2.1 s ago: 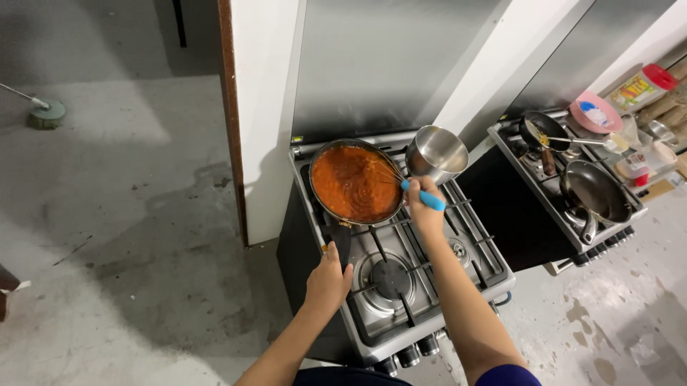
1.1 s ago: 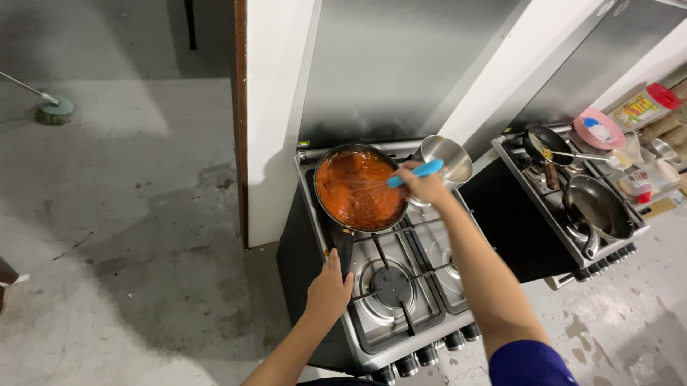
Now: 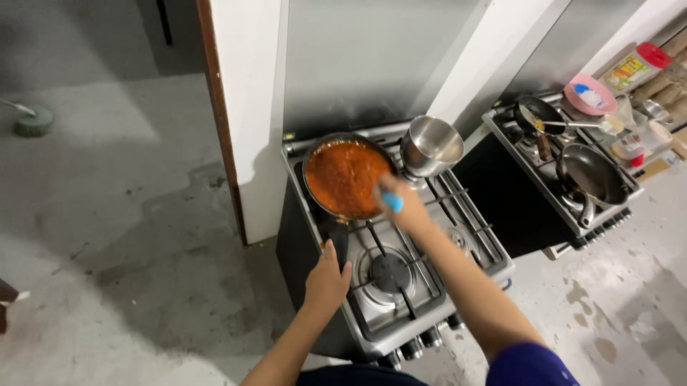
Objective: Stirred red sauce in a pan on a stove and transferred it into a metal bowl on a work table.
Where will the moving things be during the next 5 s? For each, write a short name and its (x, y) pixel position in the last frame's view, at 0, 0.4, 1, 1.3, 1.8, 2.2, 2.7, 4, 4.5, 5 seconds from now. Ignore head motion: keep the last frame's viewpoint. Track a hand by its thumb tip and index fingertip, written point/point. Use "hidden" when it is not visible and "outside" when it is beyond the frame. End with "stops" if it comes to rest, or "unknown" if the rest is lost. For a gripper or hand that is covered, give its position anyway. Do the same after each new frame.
wire whisk with blue handle: (382, 195) (380, 210) (376, 221) (376, 221) (376, 221) (376, 221) (376, 221) (405, 189) (398, 197) (374, 195)
left hand: (349, 265)/(326, 241) (348, 265)/(325, 241) (352, 261)/(328, 239) (347, 259)/(321, 244) (378, 259)/(376, 251) (382, 294)/(379, 281) (379, 314)/(378, 302) (346, 282)/(327, 266) (350, 268)/(331, 254) (350, 266)/(331, 251)
right hand: (374, 195)/(378, 192) (388, 223)/(390, 210) (439, 251)/(430, 241) (496, 253)/(490, 263) (488, 334)/(482, 329) (469, 324)/(460, 321) (467, 318)/(450, 323) (420, 202)/(417, 189) (409, 210)/(408, 203) (391, 205)/(386, 197)

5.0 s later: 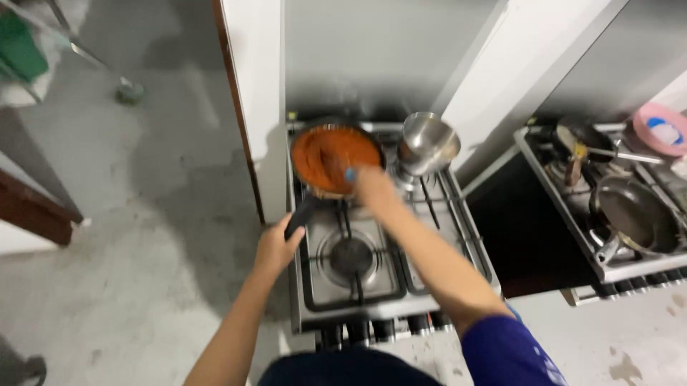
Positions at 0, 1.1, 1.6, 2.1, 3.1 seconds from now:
black frying pan with red sauce: (337, 159) (339, 156) (337, 158) (340, 162) (300, 164)
wire whisk with blue handle: (347, 173) (350, 199) (350, 199) (350, 199) (327, 196)
left hand: (304, 230)/(293, 215) (303, 230)/(296, 218) (302, 230)/(292, 216) (305, 234)/(300, 223) (288, 246)/(290, 247)
right hand: (364, 186)/(361, 179) (466, 338)/(458, 342) (420, 332)/(420, 329) (434, 340)/(410, 360) (442, 158)/(432, 169)

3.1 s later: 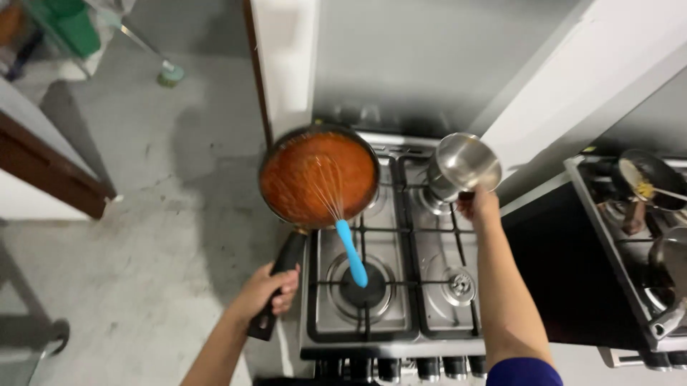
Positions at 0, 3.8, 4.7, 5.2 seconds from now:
black frying pan with red sauce: (319, 177) outside outside outside
wire whisk with blue handle: (340, 222) outside outside outside
small steel mixing bowl: (464, 167) outside outside outside
left hand: (293, 271)/(296, 272) outside outside outside
right hand: (477, 183)/(464, 193) outside (548, 0)/(544, 3) (598, 17)/(594, 20)

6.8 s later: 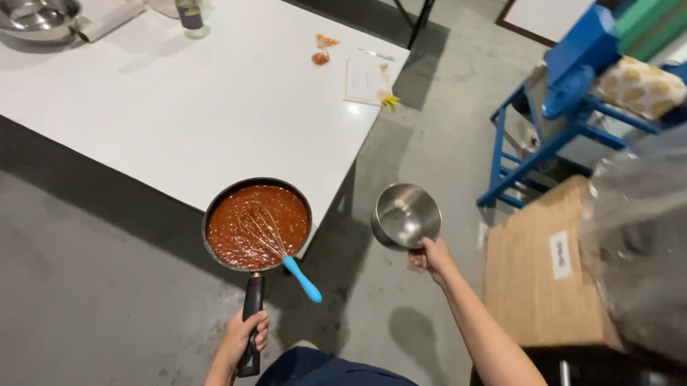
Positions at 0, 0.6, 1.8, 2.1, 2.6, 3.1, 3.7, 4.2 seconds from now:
black frying pan with red sauce: (257, 225) (265, 173) hidden hidden hidden hidden hidden hidden
wire whisk with blue handle: (286, 258) (294, 195) hidden hidden hidden hidden hidden hidden
small steel mixing bowl: (406, 217) (343, 125) hidden hidden hidden hidden hidden hidden
left hand: (263, 307)/(263, 307) (286, 217)/(285, 218) outside outside outside unknown
right hand: (420, 237)/(413, 242) (356, 142)/(352, 147) outside outside unknown

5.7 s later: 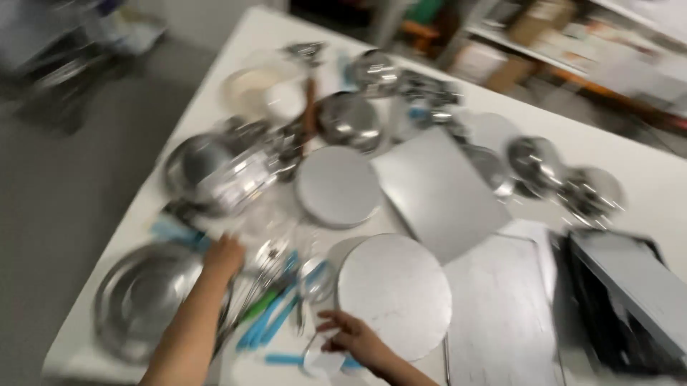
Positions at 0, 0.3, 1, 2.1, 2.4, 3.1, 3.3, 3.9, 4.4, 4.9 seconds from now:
right hand: (336, 336)/(323, 314) (342, 340)/(333, 315) outside outside outside outside outside outside outside outside

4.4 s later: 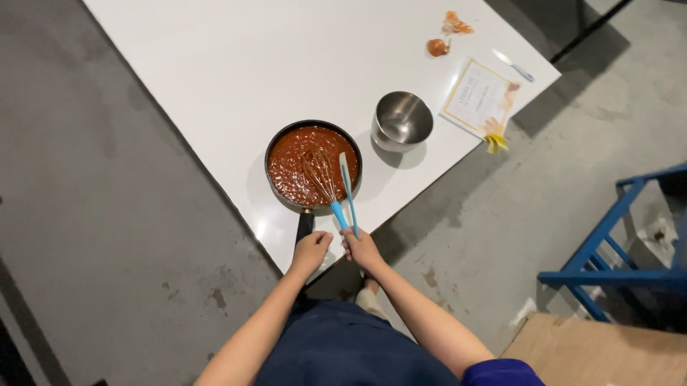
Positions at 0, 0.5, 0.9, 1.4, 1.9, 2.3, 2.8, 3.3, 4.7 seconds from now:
wire whisk with blue handle: (334, 202) (324, 190) (317, 208) (304, 211) (297, 208) (292, 210) (290, 213) (291, 203) (273, 212)
blue spatula with white silicone head: (349, 195) (348, 176) (332, 154) (328, 171) (332, 158) (332, 156) (336, 151) (328, 154) (342, 157)
left hand: (331, 236)/(331, 237) (341, 208)/(344, 208) (324, 229)/(325, 233) (306, 233)/(302, 232) (296, 235)/(287, 223) (286, 243)/(282, 222) (279, 249)/(278, 220) (272, 239)/(277, 212) (267, 236)/(265, 233)
right hand: (346, 229)/(341, 235) (367, 207)/(364, 216) (366, 172)/(362, 168) (366, 184)/(364, 181) (365, 176)/(366, 176) (364, 173)/(365, 174) (367, 166)/(369, 169) (366, 169)/(367, 171) (369, 182)/(369, 184)

